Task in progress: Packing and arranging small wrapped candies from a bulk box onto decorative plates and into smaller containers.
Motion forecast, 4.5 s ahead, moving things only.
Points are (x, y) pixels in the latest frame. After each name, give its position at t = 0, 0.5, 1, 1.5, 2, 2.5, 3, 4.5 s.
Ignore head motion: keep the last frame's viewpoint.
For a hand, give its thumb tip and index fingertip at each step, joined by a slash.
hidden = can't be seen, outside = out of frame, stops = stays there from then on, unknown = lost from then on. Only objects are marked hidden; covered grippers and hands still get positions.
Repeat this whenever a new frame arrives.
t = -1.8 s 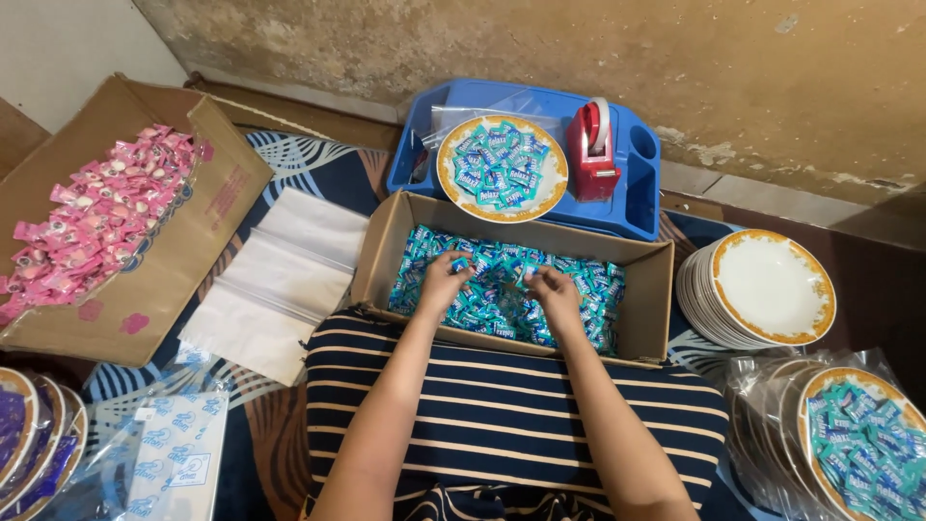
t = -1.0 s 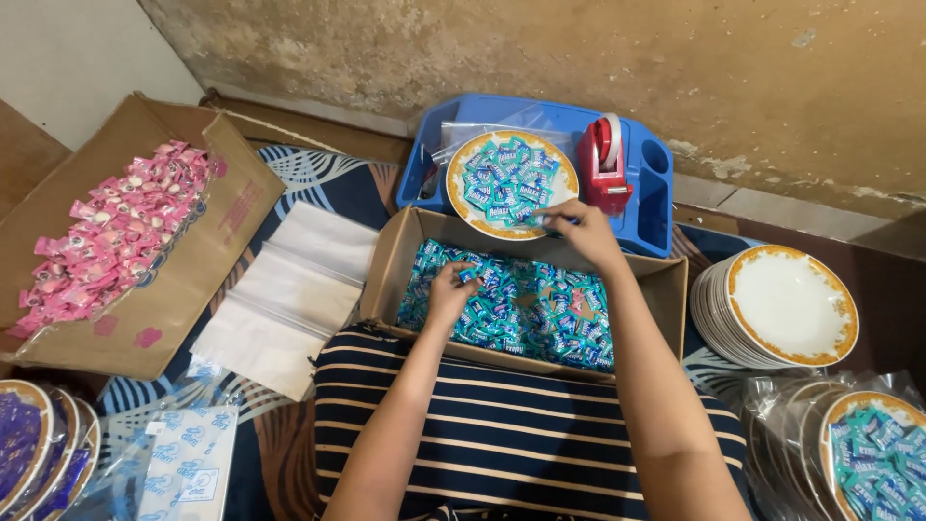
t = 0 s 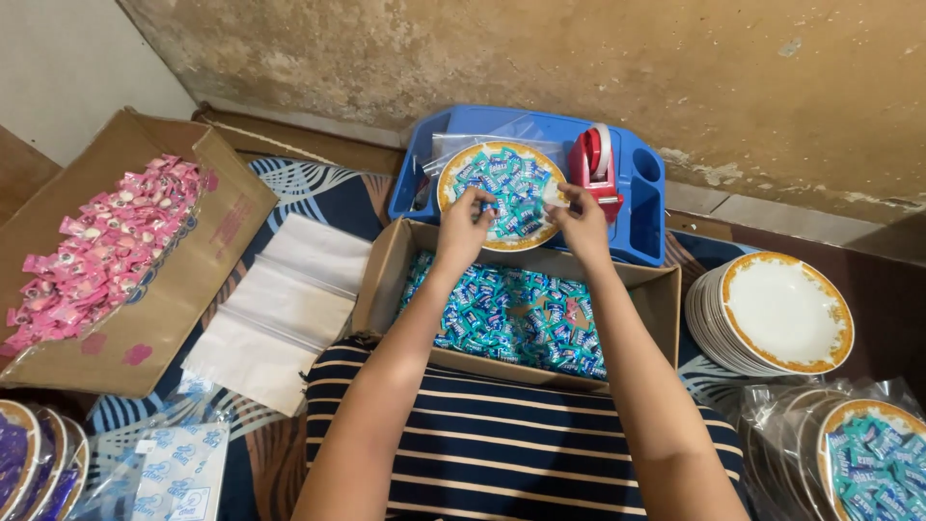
left hand: (491, 212)/(493, 202) (488, 291)/(487, 286) (457, 348)/(472, 326) (452, 331)/(462, 331) (461, 320)/(463, 325) (459, 312)/(461, 317) (458, 309)/(462, 313) (470, 229)/(479, 219)
right hand: (550, 209)/(561, 186) (554, 273)/(554, 274) (546, 211)/(539, 197) (536, 201)/(539, 181) (550, 245)/(547, 242) (537, 223)/(534, 212) (547, 220)/(546, 207) (512, 368)/(506, 365)

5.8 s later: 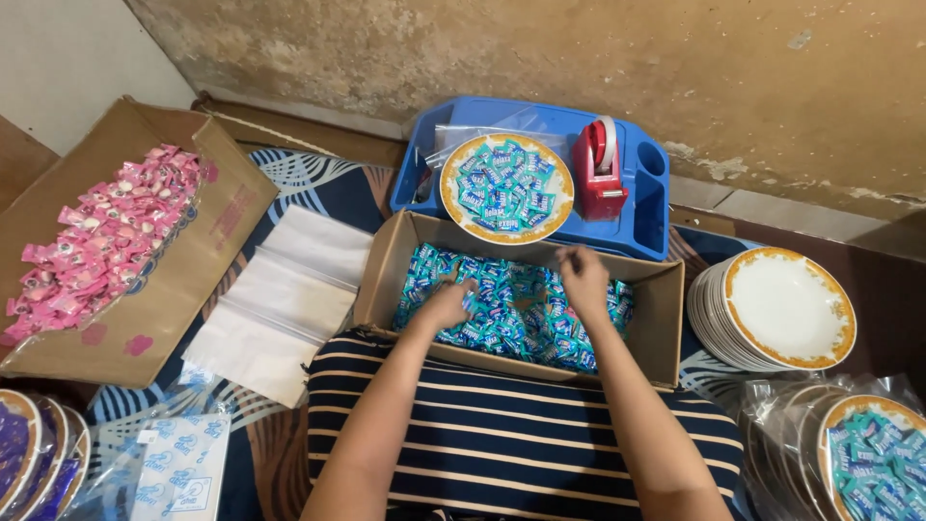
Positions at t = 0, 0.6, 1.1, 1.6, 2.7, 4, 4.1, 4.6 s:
handful of teal wrapped candies: (470, 301) (501, 215) (501, 209) hidden hidden hidden hidden hidden
handful of teal wrapped candies: hidden hidden hidden hidden (537, 318) (559, 218) (562, 217) (561, 208)
handful of teal wrapped candies: hidden hidden hidden hidden (466, 293) (449, 286) (448, 285) (470, 224)
left hand: (470, 317)/(477, 294) (510, 227)/(509, 208) (507, 218)/(507, 209) (491, 324)/(499, 302) (472, 304)/(475, 282) (460, 284)/(460, 284) (460, 283)/(461, 283) (481, 227)/(482, 219)
right hand: (562, 260)/(557, 257) (527, 337)/(528, 330) (528, 338)/(528, 332) (521, 333)/(525, 303) (548, 314)/(546, 304) (567, 216)/(549, 203) (568, 216)/(562, 198) (554, 211)/(561, 187)

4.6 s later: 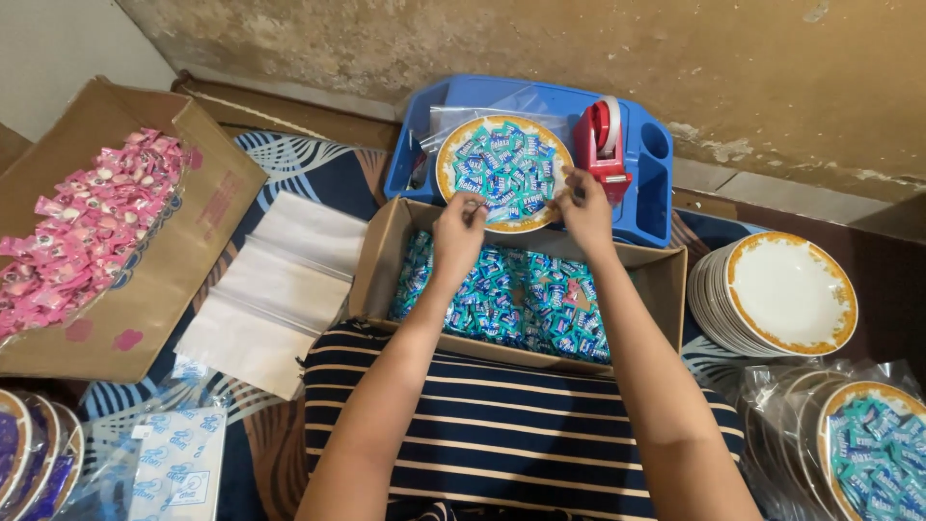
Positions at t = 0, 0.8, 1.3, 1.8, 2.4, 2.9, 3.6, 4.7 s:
handful of teal wrapped candies: hidden hidden hidden (551, 297) (545, 302) (549, 288) (563, 209) (543, 189)
handful of teal wrapped candies: hidden hidden hidden (469, 281) (471, 284) (461, 278) (449, 269) (451, 270)
left hand: (485, 211)/(485, 204) (470, 320)/(481, 286) (452, 323)/(450, 317) (475, 282)/(465, 268) (479, 285)/(465, 277) (469, 271)/(470, 272) (459, 272)/(459, 263) (460, 273)/(457, 261)
right hand: (558, 195)/(565, 170) (542, 307)/(537, 290) (515, 345)/(515, 336) (536, 300)/(536, 292) (551, 293)/(556, 286) (550, 279)/(551, 273) (568, 209)/(568, 189) (543, 196)/(538, 183)

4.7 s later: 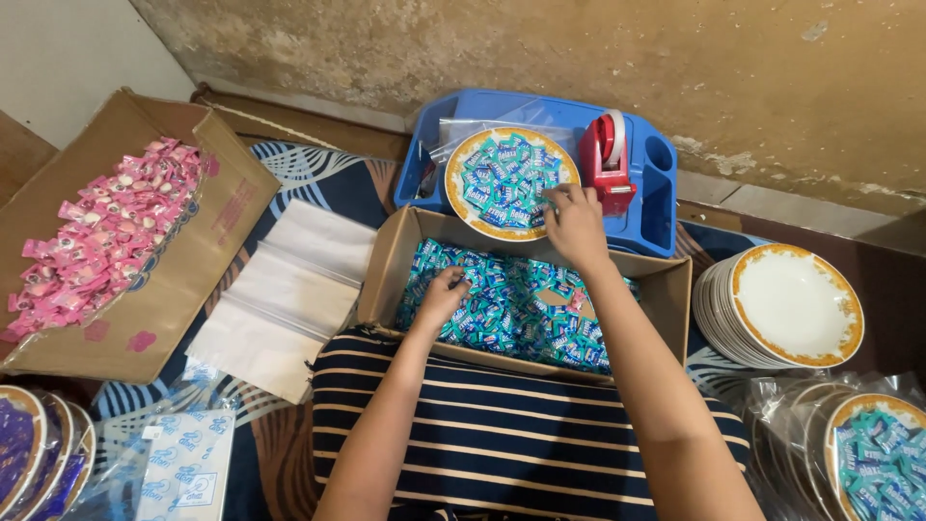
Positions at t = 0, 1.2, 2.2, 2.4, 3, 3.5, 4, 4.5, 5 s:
handful of teal wrapped candies: (457, 281) (505, 208) (527, 210) hidden hidden hidden hidden hidden hidden
left hand: (466, 284)/(464, 273) (515, 212)/(517, 203) (529, 216)/(543, 206) (534, 210)/(542, 195) (511, 193)/(521, 174) (483, 332)/(508, 299) (485, 360)/(483, 352) (484, 313)/(482, 316) (474, 297)/(461, 287)
right hand: (550, 210)/(544, 196) (562, 214)/(572, 193) (585, 249)/(576, 241) (585, 240)/(584, 230) (545, 217)/(546, 198) (516, 310)/(524, 285) (519, 371)/(511, 353) (546, 334)/(552, 336) (560, 328)/(578, 349)

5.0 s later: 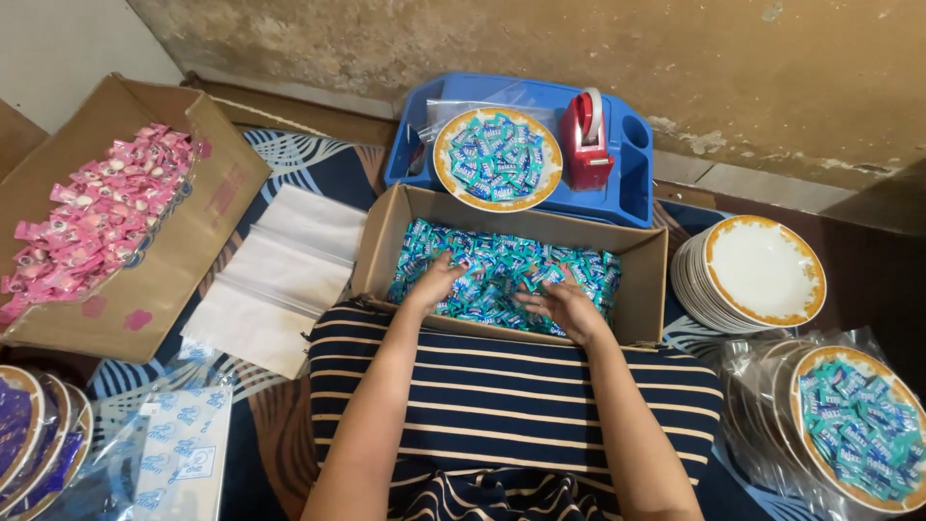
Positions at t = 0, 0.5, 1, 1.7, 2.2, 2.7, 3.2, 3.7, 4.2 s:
handful of teal wrapped candies: (543, 282) (554, 279) (544, 184) hidden hidden hidden hidden hidden hidden
handful of teal wrapped candies: (462, 266) (453, 261) (447, 251) (467, 216) (475, 177) (477, 180) (498, 179) hidden hidden
left hand: (464, 263)/(451, 256) (466, 264)/(458, 251) (450, 254)/(444, 243) (464, 222)/(460, 209) (477, 184)/(474, 168) (484, 186)/(482, 167) (498, 190)/(505, 179) (487, 275)/(497, 266) (469, 329)/(473, 314)
right hand: (544, 280)/(561, 299) (543, 279)/(550, 288) (549, 190)/(540, 173) (538, 207)/(530, 183) (530, 212)/(526, 199) (541, 180)/(546, 159) (556, 164)/(558, 154) (544, 242)/(539, 241) (493, 337)/(497, 328)

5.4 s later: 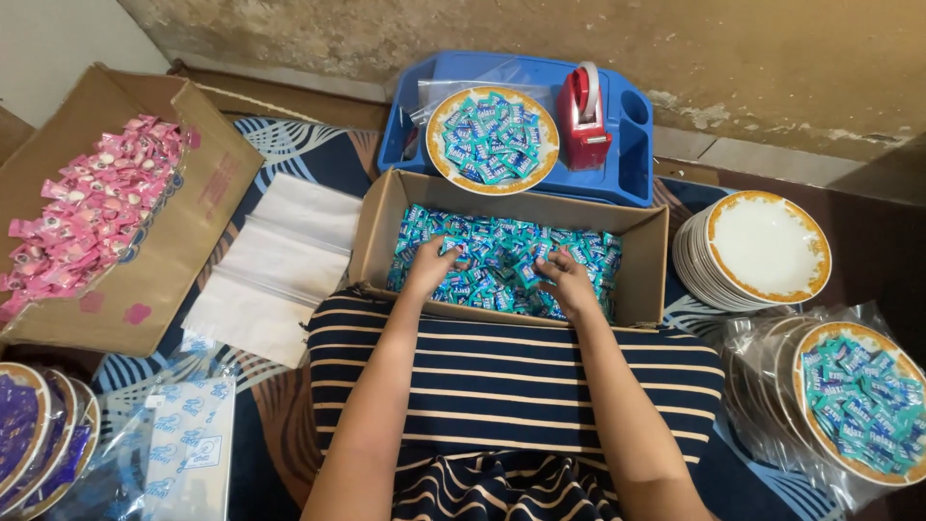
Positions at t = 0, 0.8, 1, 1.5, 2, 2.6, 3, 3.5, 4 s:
handful of teal wrapped candies: (532, 266) (546, 170) (538, 163) (542, 146) hidden hidden hidden hidden hidden
handful of teal wrapped candies: (451, 250) (446, 244) (443, 243) (446, 245) (474, 210) (474, 158) hidden hidden hidden
left hand: (458, 250)/(456, 240) (459, 245)/(452, 235) (455, 243)/(451, 234) (456, 247)/(453, 238) (477, 210)/(478, 199) (485, 162)/(489, 151) (487, 177)/(492, 169) (460, 305)/(471, 289) (460, 294)/(475, 300)
right hand: (536, 256)/(546, 255) (536, 168)/(540, 151) (548, 159)/(549, 133) (548, 149)/(544, 129) (510, 185)/(507, 175) (535, 176)/(529, 163) (538, 203)/(534, 202) (500, 307)/(493, 277) (512, 300)/(499, 290)

